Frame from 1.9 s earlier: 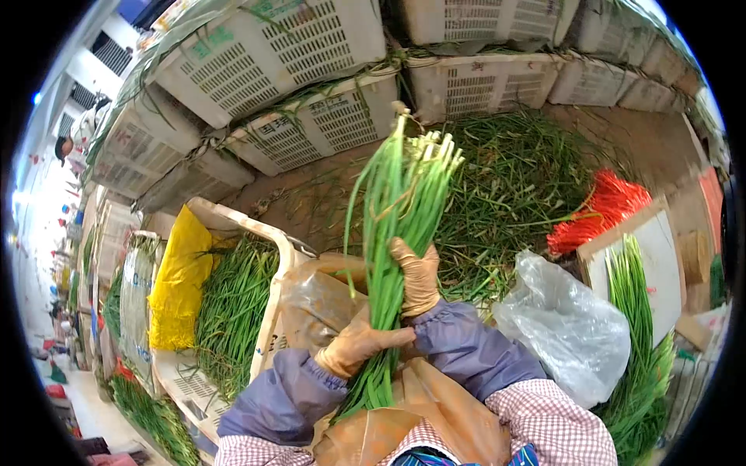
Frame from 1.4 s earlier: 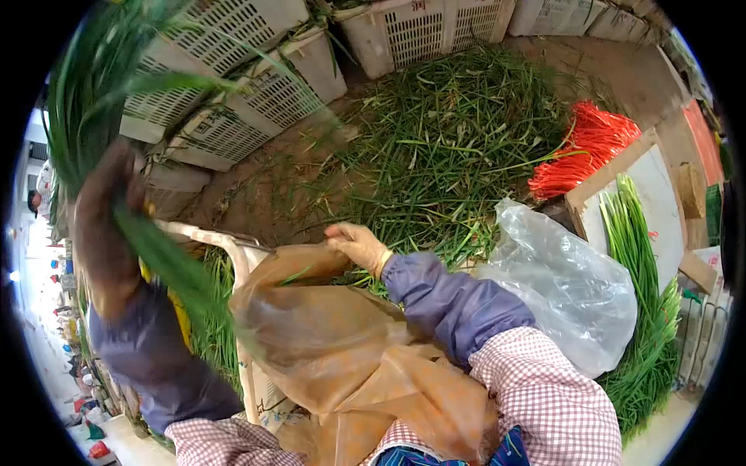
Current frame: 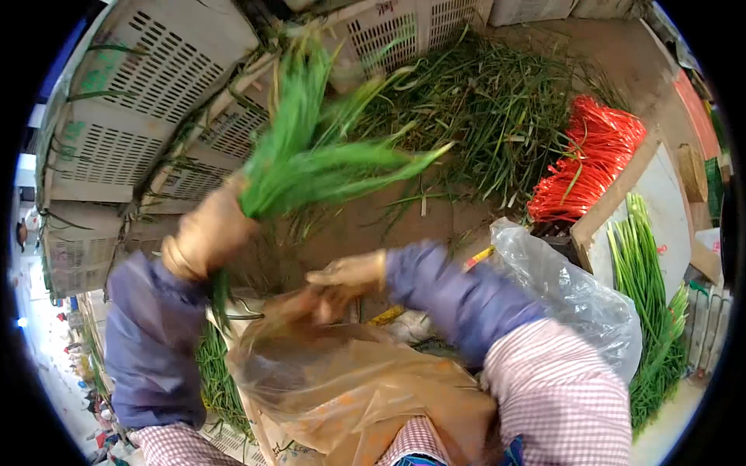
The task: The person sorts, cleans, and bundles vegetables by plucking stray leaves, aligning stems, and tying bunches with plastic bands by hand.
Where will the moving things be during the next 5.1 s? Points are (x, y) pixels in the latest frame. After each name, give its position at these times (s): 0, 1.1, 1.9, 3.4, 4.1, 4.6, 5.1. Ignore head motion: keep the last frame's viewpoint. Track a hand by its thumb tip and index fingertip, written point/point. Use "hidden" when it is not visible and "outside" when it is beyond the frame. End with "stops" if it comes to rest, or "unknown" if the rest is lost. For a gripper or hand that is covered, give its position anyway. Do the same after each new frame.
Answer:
large bunch of green garlic stalks: (274, 177) (388, 409) (359, 402) (355, 404) (352, 393) (348, 391) (353, 386)
left hand: (238, 213)/(232, 188) (373, 448)/(385, 407) (335, 424)/(344, 411) (321, 426)/(326, 412) (316, 415)/(321, 402) (315, 412)/(321, 399) (310, 409)/(315, 397)
right hand: (317, 275)/(300, 291) (332, 317)/(330, 346) (380, 360)/(371, 342) (467, 311)/(470, 292) (406, 411)/(391, 388) (402, 413)/(396, 404) (539, 254)/(555, 239)

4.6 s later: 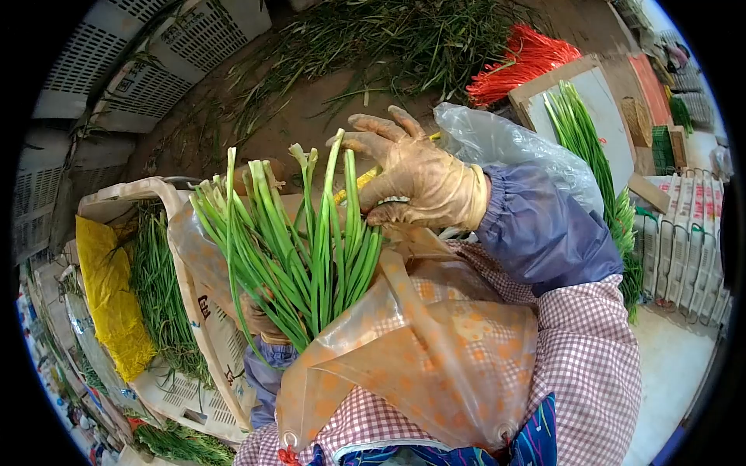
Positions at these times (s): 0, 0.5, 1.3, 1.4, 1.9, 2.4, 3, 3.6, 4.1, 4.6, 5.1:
large bunch of green garlic stalks: (301, 256) (305, 256) (301, 251) (300, 251) (299, 254) (304, 256) (299, 264) (301, 256) (297, 257) (291, 260) (282, 262)
small bunch of green garlic stalks: hidden hidden hidden hidden hidden hidden hidden hidden hidden (431, 186) (405, 197)
left hand: (264, 289)/(270, 272) (258, 293)/(264, 277) (249, 296)/(254, 280) (249, 297)/(254, 281) (250, 294)/(254, 280) (256, 292)/(263, 267) (257, 288)/(274, 276) (259, 290)/(275, 280) (258, 296)/(271, 285) (252, 299)/(267, 288) (245, 302)/(261, 292)
right hand: (375, 223)/(366, 211) (484, 58)/(495, 48) (392, 176)/(384, 163) (434, 101)/(432, 94) (379, 202)/(372, 203) (389, 150)/(378, 125) (301, 150)/(300, 146) (419, 135)/(411, 148) (436, 115)/(416, 117) (511, 88)/(482, 94) (353, 162)/(350, 171)

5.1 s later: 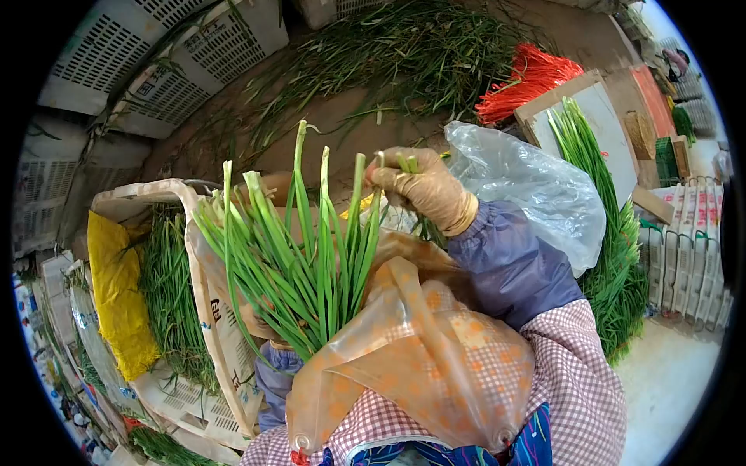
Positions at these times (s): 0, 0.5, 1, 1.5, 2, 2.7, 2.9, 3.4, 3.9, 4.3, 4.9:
large bunch of green garlic stalks: (297, 268) (298, 266) (299, 262) (328, 255) (327, 265) (323, 259) (325, 253) (328, 241) (343, 240) (334, 242) (329, 247)
small bunch of green garlic stalks: (420, 204) (479, 107) (450, 171) (368, 199) (351, 252) (352, 220) (400, 162) (389, 188) (545, 31) (439, 208) (414, 192)
left hand: (258, 305)/(275, 296) (286, 338)/(293, 338) (267, 314)/(279, 303) (307, 275)/(293, 226) (264, 264)/(315, 231) (261, 255)/(300, 258) (261, 253)/(300, 252) (255, 254)/(296, 242) (340, 285)/(325, 228) (324, 286)/(330, 265) (315, 296)/(327, 266)
right hand: (373, 170)/(369, 179) (523, 50)/(515, 58) (442, 111)/(433, 123) (384, 177)/(358, 161) (319, 260)/(312, 235) (308, 195)/(308, 193) (419, 66)/(410, 78) (349, 113)/(336, 115) (570, 12)/(547, 3) (394, 194)/(394, 191) (401, 161)/(395, 151)

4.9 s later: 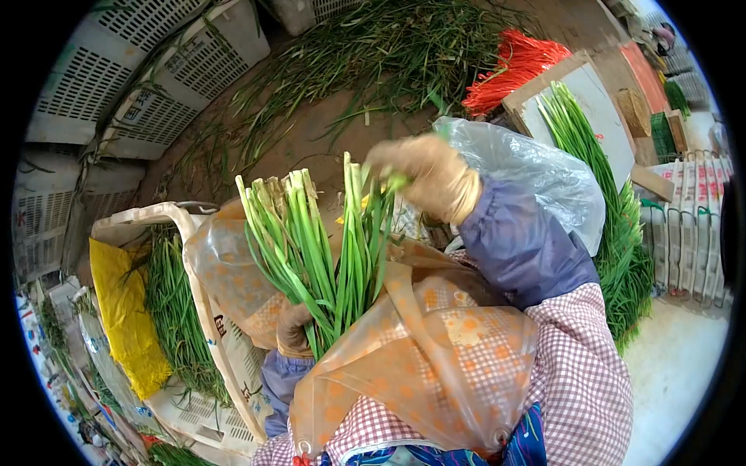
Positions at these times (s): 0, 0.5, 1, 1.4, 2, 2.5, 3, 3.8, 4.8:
large bunch of green garlic stalks: (321, 259) (312, 258) (284, 265) stops
small bunch of green garlic stalks: (399, 198) (380, 207) (518, 40) (407, 208) (445, 167) (445, 86) (385, 181) (353, 219) (356, 205)
left hand: (311, 308)/(321, 277) (303, 314)/(313, 278) (293, 315)/(304, 274) (287, 317)/(298, 276) (288, 319)/(298, 281) (284, 318)/(291, 282) (282, 326)/(286, 271) (297, 316)/(307, 280) (286, 320)/(301, 278)
right hand: (382, 168)/(376, 158) (328, 186)/(330, 201) (579, 18)/(556, 10) (357, 192)/(355, 193) (419, 99)/(417, 93) (498, 14)/(486, 19) (351, 175)/(344, 159) (335, 208)/(334, 204) (314, 178)/(313, 185)

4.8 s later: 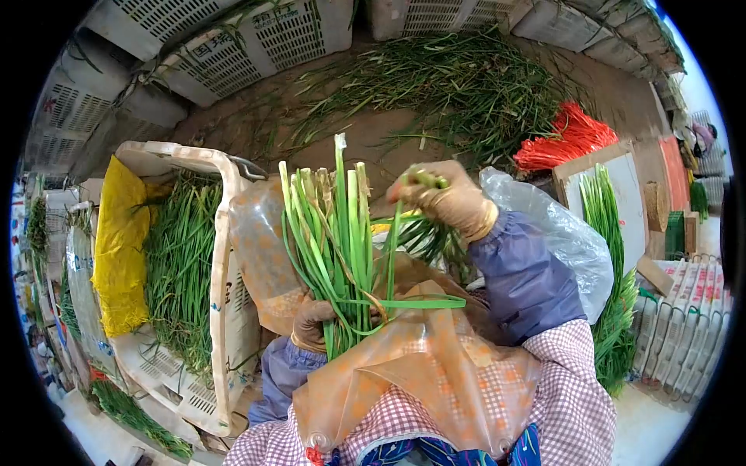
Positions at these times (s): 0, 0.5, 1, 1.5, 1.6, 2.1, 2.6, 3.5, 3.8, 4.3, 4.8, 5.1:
large bunch of green garlic stalks: (336, 256) (348, 253) (347, 258) (352, 256) (351, 255) (347, 256) (351, 256) (340, 255) (352, 255) (355, 252) (362, 253) (352, 257)
small bunch of green garlic stalks: (431, 224) (448, 227) (451, 233) (439, 231) (431, 230) (437, 220) (439, 228) (423, 244) (446, 231) (447, 234) (452, 241) (472, 207)
left hand: (327, 310)/(351, 273) (345, 307)/(366, 268) (353, 308)/(370, 279) (360, 298)/(372, 270) (359, 299)/(369, 273) (355, 300)/(369, 270) (360, 304)/(369, 266) (350, 304)/(354, 263) (351, 298)/(366, 266) (347, 292)/(364, 262) (383, 274)/(382, 247) (359, 275)/(369, 257)
right hand: (402, 186)/(397, 191) (406, 195)/(406, 187) (433, 193)/(426, 191) (398, 196)/(395, 196) (403, 184)/(400, 187) (430, 158)/(421, 167) (404, 188)/(403, 188) (375, 227)/(377, 218) (412, 173)/(413, 169) (392, 203)/(392, 196) (402, 226)/(400, 220) (450, 154)/(447, 146)

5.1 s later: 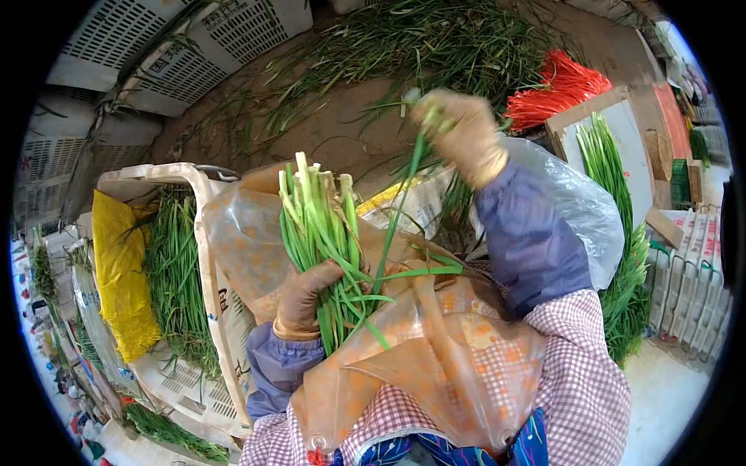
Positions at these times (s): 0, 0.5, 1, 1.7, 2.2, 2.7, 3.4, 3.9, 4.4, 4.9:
large bunch of green garlic stalks: (326, 250) (324, 255) (321, 258) (319, 259) (313, 263) (311, 262) (310, 264) (302, 260) (295, 257) (290, 268)
small bunch of green garlic stalks: (455, 175) (402, 227) (409, 233) (400, 232) (403, 235) (413, 189) (481, 148) (396, 209) (422, 172) (385, 220)
left hand: (334, 270)/(346, 246) (324, 260)/(350, 242) (340, 279)/(328, 240) (320, 266)/(328, 243) (303, 270)/(329, 252) (311, 267)/(337, 240) (314, 267)/(337, 243) (307, 272)/(313, 236) (295, 259)/(318, 243) (312, 267)/(303, 241)
right hand: (420, 120)/(417, 110) (359, 214)/(352, 199) (352, 224)/(349, 213) (344, 230)/(345, 214) (362, 199)/(365, 201) (347, 224)/(341, 204) (467, 52)/(475, 46) (357, 155)/(353, 151) (393, 118)/(398, 119) (348, 162)/(344, 160)

